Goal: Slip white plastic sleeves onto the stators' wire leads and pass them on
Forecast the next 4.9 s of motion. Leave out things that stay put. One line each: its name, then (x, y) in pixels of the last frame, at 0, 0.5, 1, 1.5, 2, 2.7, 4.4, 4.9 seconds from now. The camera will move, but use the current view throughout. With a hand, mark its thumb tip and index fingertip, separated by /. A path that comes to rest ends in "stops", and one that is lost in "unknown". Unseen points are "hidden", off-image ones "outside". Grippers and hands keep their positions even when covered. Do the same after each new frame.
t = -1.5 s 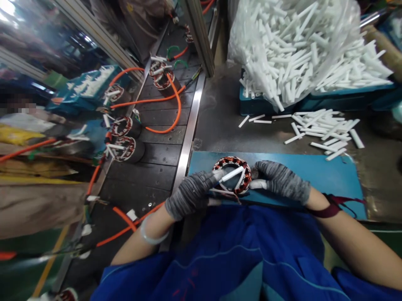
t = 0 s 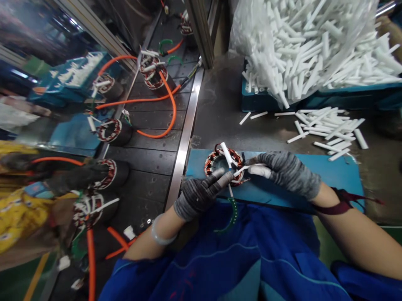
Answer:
copper-wound stator with orange cable: (224, 167) (224, 168) (224, 170) (225, 168) (225, 169) (225, 169) hidden (59, 242)
copper-wound stator with orange cable: (155, 74) (155, 74) (155, 74) (155, 74) (155, 74) (155, 74) (155, 74) (121, 96)
white plastic sleeve: (245, 118) (245, 118) (242, 119) (266, 176) (253, 191) (240, 194) hidden hidden
left hand: (216, 185)/(229, 176) (223, 182)/(232, 169) (224, 181)/(232, 168) (216, 183)/(229, 179) (227, 186)/(232, 179) (227, 185)/(232, 180) unknown
right hand: (246, 166)/(247, 173) (245, 162)/(255, 176) (241, 119)/(237, 117) (263, 175)/(260, 170) (251, 192)/(241, 186) (241, 190)/(238, 194) unknown

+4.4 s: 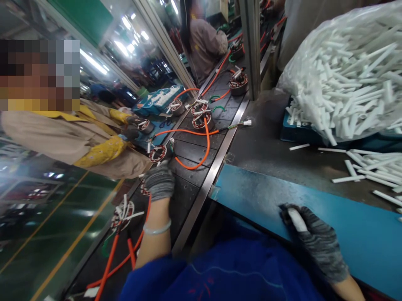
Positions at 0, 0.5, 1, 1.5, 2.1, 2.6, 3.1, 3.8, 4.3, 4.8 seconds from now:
copper-wound stator with orange cable: (202, 120) (201, 120) (228, 154) (265, 199) (267, 199) (266, 205) (266, 204) (251, 192) (256, 189) (256, 187)
handful of white plastic sleeves: hidden hidden hidden hidden hidden hidden hidden hidden (356, 105) (311, 144)

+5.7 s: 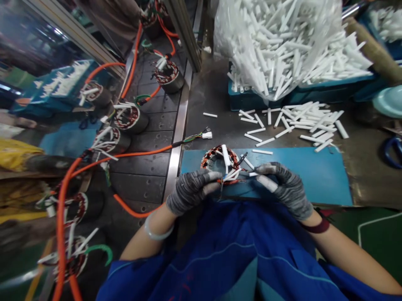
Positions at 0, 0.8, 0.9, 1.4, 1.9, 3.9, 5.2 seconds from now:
copper-wound stator with orange cable: (220, 166) (217, 161) (217, 161) (218, 156) (222, 160) (215, 167) (59, 254)
copper-wound stator with orange cable: (130, 117) (130, 117) (130, 117) (130, 117) (130, 117) (130, 117) (113, 154)
white plastic sleeve: (254, 174) (242, 169) (242, 169) (239, 168) hidden hidden hidden
left hand: (218, 183)/(221, 176) (220, 181)/(231, 171) (220, 178)/(230, 170) (221, 179)/(238, 173) (224, 179)/(238, 174) (226, 187)/(228, 176) (134, 159)/(118, 149)
right hand: (258, 176)/(256, 172) (246, 168)/(237, 166) (247, 167)/(239, 169) (245, 159)/(246, 180) (237, 166)/(231, 161) (264, 172)/(259, 170) (257, 179)/(253, 172)

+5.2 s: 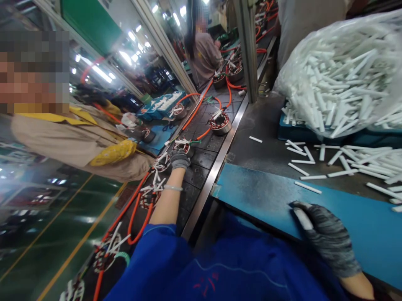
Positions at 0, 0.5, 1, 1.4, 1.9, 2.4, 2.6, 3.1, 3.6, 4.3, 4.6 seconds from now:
copper-wound stator with orange cable: (182, 151) (204, 163) (266, 194) (270, 192) (271, 185) (284, 186) (285, 191) (284, 192) (289, 194) (284, 192) (279, 190)
right hand: (295, 211)/(292, 203) (293, 210)/(291, 202) (283, 205)/(275, 198) (253, 204)/(250, 196) (281, 194)/(279, 188) (279, 198)/(273, 191) (271, 196)/(264, 186) (267, 189)/(262, 185) (287, 195)/(284, 189) (280, 192)/(279, 189) (273, 194)/(269, 186)

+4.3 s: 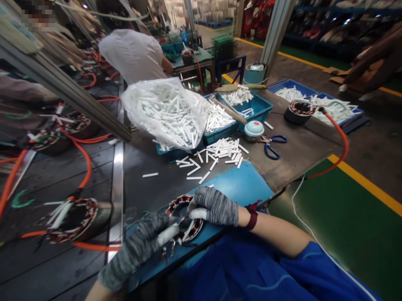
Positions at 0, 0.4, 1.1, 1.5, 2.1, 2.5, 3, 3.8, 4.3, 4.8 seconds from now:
copper-wound stator with orange cable: (184, 219) (174, 225) (165, 235) (159, 234) (147, 236) (162, 225) (162, 223) (161, 225) (160, 226) (158, 229)
white plastic sleeve: (207, 189) (207, 189) (207, 189) (207, 189) (204, 190) (199, 216) (197, 220) (199, 200) stops
white plastic sleeve: (194, 177) (194, 177) (194, 177) (194, 177) (194, 177) (194, 177) (194, 177) (194, 179) (215, 207) (198, 220)
left hand: (174, 227)/(178, 222) (178, 225)/(186, 216) (190, 221)/(187, 214) (180, 264)/(178, 217) (193, 227)/(169, 213) (176, 248)/(174, 233) (181, 239)/(186, 220) (187, 232)/(187, 216) (186, 235)/(191, 220) (188, 234)/(188, 221)
right hand: (188, 216)/(190, 211) (187, 221)/(182, 215) (195, 215)/(192, 211) (202, 229)/(206, 221) (208, 191)/(209, 186) (204, 216)/(196, 215) (197, 219)/(200, 219) (194, 178)/(198, 178) (212, 211)/(211, 207) (200, 219)/(197, 222)

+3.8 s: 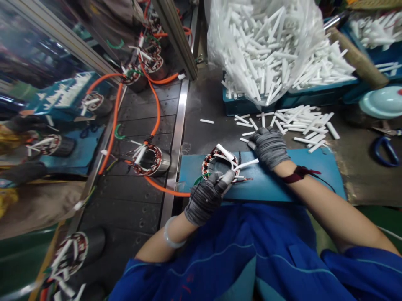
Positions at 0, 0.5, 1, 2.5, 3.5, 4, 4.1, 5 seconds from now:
copper-wound stator with orange cable: (220, 167) (214, 167) (217, 170) (218, 174) (143, 232) outside stops
copper-wound stator with orange cable: (151, 160) (151, 160) (151, 160) (151, 160) (151, 160) (151, 160) (108, 219) (212, 194)
white plastic sleeve: (246, 140) (268, 178) (245, 179) (238, 171) hidden hidden hidden hidden
left hand: (227, 182)/(232, 171) (226, 184)/(234, 175) (228, 185)/(233, 175) (226, 187)/(233, 176) (165, 233)/(157, 214) (141, 223)/(134, 206) (156, 200)/(151, 185) (216, 179)/(223, 156)
right hand: (248, 140)/(250, 141) (262, 180)/(261, 175) (247, 180)/(241, 180) (238, 165)/(234, 162) (263, 176)/(261, 167) (264, 177)/(259, 170) (263, 178)/(258, 171) (231, 189)/(218, 178)

